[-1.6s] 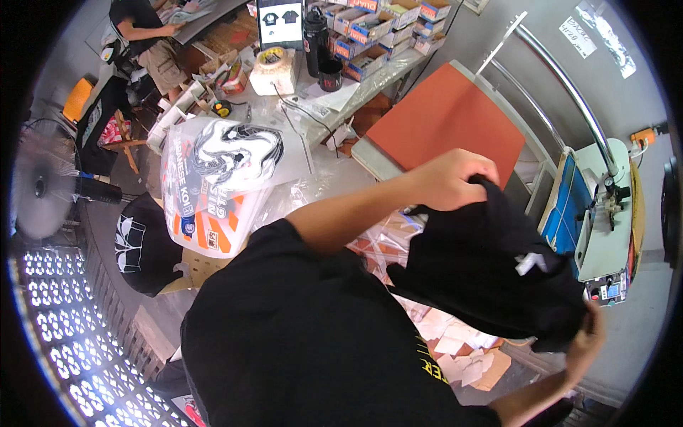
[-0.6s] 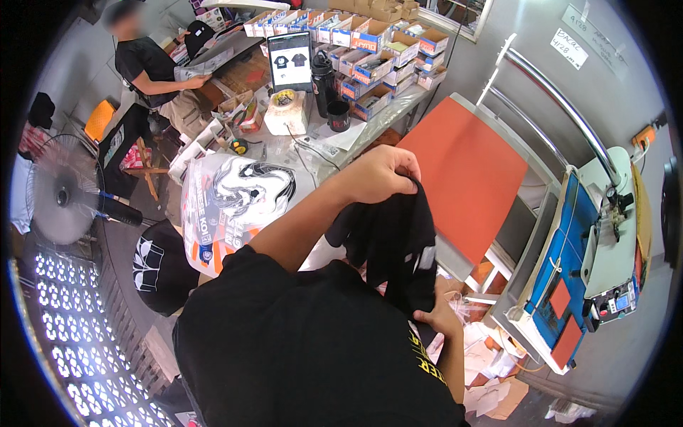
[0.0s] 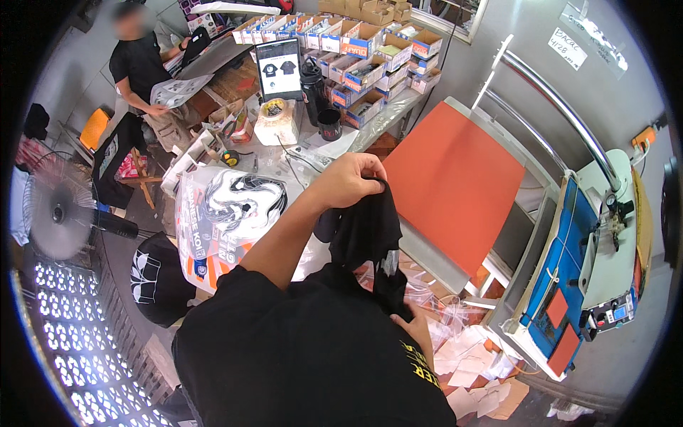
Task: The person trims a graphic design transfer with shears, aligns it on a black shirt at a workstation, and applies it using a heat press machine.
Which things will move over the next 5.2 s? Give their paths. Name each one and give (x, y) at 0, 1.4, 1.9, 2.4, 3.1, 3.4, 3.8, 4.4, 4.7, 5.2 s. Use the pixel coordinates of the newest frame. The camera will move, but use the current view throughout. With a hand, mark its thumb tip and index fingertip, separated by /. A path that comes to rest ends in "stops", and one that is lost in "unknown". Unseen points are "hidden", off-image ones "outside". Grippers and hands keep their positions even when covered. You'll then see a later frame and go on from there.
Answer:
black t-shirt: (368, 237) (474, 154) (448, 193) (452, 196) (444, 192) (446, 188) (448, 193) (446, 199) (444, 197) (438, 204)
left hand: (380, 188)/(384, 181) (430, 55)/(427, 54) (439, 97)/(438, 98) (482, 144)/(488, 135) (360, 179)/(359, 188) (351, 174)/(354, 180) (350, 180)/(351, 185) (340, 176)/(344, 179) (347, 176)/(352, 178) (351, 178)/(352, 184)
right hand: (397, 318)/(402, 304) (588, 191)/(588, 189) (538, 179)/(536, 180) (489, 151)/(497, 145) (473, 283)/(464, 279) (484, 292)/(479, 290) (479, 295)/(474, 296) (483, 293)/(487, 293) (481, 295)/(480, 292) (485, 300)/(481, 299)

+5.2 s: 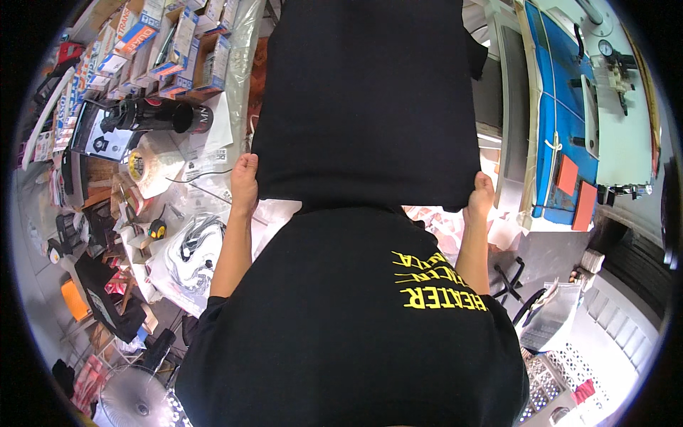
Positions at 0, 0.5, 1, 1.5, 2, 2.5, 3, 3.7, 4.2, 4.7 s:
black t-shirt: (368, 105) (372, 77) (372, 76) (368, 73) (370, 73) (365, 85) (371, 74) (370, 81) (373, 86) (373, 89)
left hand: (257, 155)/(263, 155) (263, 77)/(291, 78) (270, 19)/(274, 31) outside outside outside outside (278, 4)/(278, 9) (284, 3)/(283, 8) (263, 129)/(276, 136)
right hand: (480, 173)/(475, 173) (470, 97)/(446, 98) (472, 35)/(482, 47) (468, 6)/(469, 17) outside (460, 5)/(460, 11) outside (469, 34)/(465, 36) (466, 35)/(466, 38) (465, 165)/(455, 164)

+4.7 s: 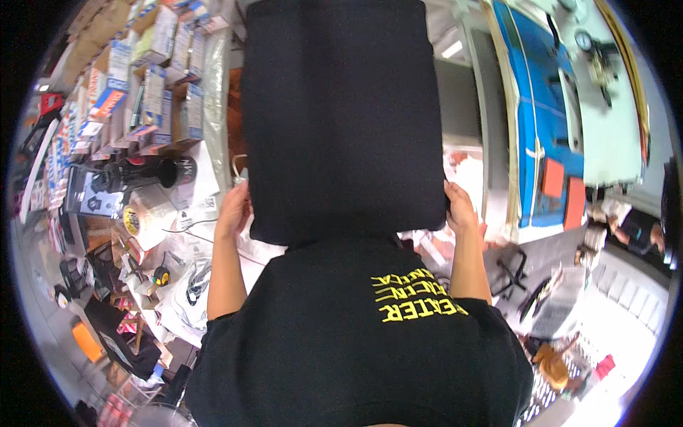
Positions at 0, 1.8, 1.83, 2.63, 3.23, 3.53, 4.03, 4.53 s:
black t-shirt: (344, 123) (324, 114) (324, 114) (324, 114) (324, 114) (324, 114) (338, 117) (337, 119)
left hand: (245, 176)/(259, 180) (93, 206)/(92, 206) (93, 206)/(92, 205) (93, 195)/(93, 192) (98, 228)/(99, 226) (246, 209)/(238, 193) (266, 195)/(260, 183) (251, 186)/(262, 186)
right hand: (447, 180)/(437, 180) (395, 166)/(412, 148) (396, 166)/(412, 147) (402, 161)/(421, 145) (402, 162)/(420, 145) (395, 167)/(411, 151) (383, 172)/(403, 154) (445, 167)/(437, 164)

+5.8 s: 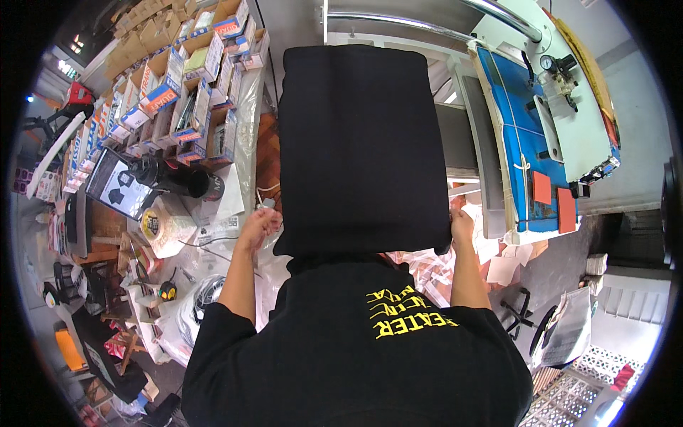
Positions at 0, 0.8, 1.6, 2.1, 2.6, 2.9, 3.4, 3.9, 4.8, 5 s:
black t-shirt: (363, 152) (366, 152) (354, 157) (351, 158) (352, 157) (355, 156) (362, 144) (351, 151) (358, 154) (358, 154)
left hand: (270, 210)/(273, 212) (279, 79)/(282, 83) (269, 81)/(268, 83) (270, 84)/(278, 89) (276, 85)/(279, 89) (275, 81)/(279, 84) (280, 101)/(274, 103) (271, 228)/(280, 230) (260, 239)/(255, 236) (210, 268)/(200, 267)
right hand: (451, 208)/(446, 212) (453, 263)/(455, 267) (451, 146)/(452, 145) (421, 83)/(415, 87) (426, 85)/(422, 88) (433, 86)/(432, 89) (439, 110)/(435, 114) (453, 209)/(442, 207) (487, 186)/(491, 184) (595, 126)/(603, 129)

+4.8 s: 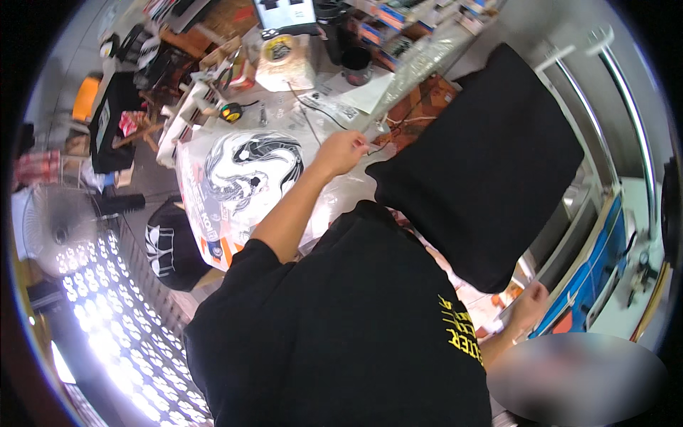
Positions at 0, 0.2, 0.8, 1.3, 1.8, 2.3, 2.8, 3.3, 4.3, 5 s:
koi graphic transfer film: (252, 176) (252, 176) (266, 175) (248, 167) (505, 114) (517, 176) (507, 173) (507, 178) (501, 188) (490, 179)
black-handled shears: hidden hidden hidden hidden hidden (471, 286) (473, 264) (480, 262) (492, 253) (535, 240)
left hand: (362, 148)/(359, 142) (293, 129)/(284, 121) (248, 134)/(243, 130) (221, 117)/(221, 115) (528, 189)/(524, 178) (468, 205)/(480, 182) (490, 235)/(497, 237) (492, 244)/(499, 246) (495, 257)/(501, 258) (475, 231)/(482, 193)
right hand: (538, 286)/(540, 288) (627, 331)/(627, 339) (639, 328)/(635, 338) (640, 341)/(638, 348) unknown

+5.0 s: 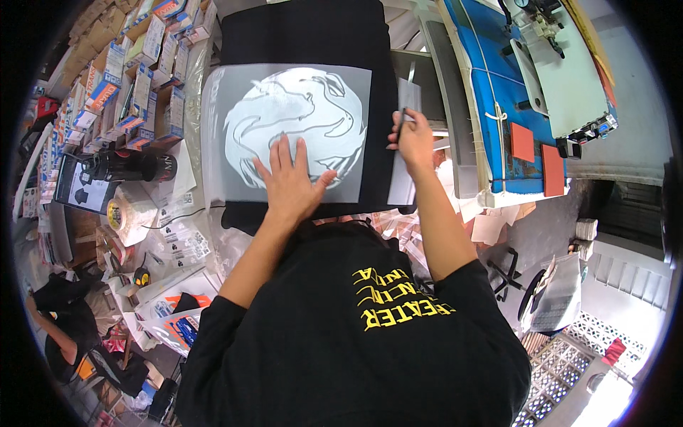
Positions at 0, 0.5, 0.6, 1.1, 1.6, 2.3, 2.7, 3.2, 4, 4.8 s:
koi graphic transfer film: (291, 130) (298, 89) (299, 90) (301, 94) (302, 108) (299, 135) (299, 136) (294, 140) (297, 97) (295, 85)
black-handled shears: (404, 112) (370, 204) (365, 192) (367, 184) (370, 158) (373, 119) (375, 112) (382, 99) (385, 210) (361, 198)
left hand: (333, 175)/(304, 143) (311, 137)/(308, 112) (333, 155)/(337, 133) (356, 160)/(359, 154) (357, 171)/(362, 168) (351, 209)/(358, 203) (355, 217)/(358, 211) (338, 204)/(321, 177) (296, 134)/(299, 119) (347, 168)/(350, 153)
right hand: (397, 116)/(401, 111) (370, 217)/(366, 205) (362, 204)/(360, 195) (362, 185)/(359, 185) (367, 162)/(361, 162) (371, 119)/(364, 122) (368, 108)/(365, 116) (379, 96)/(378, 103) (389, 233)/(386, 216) (356, 205)/(356, 197)

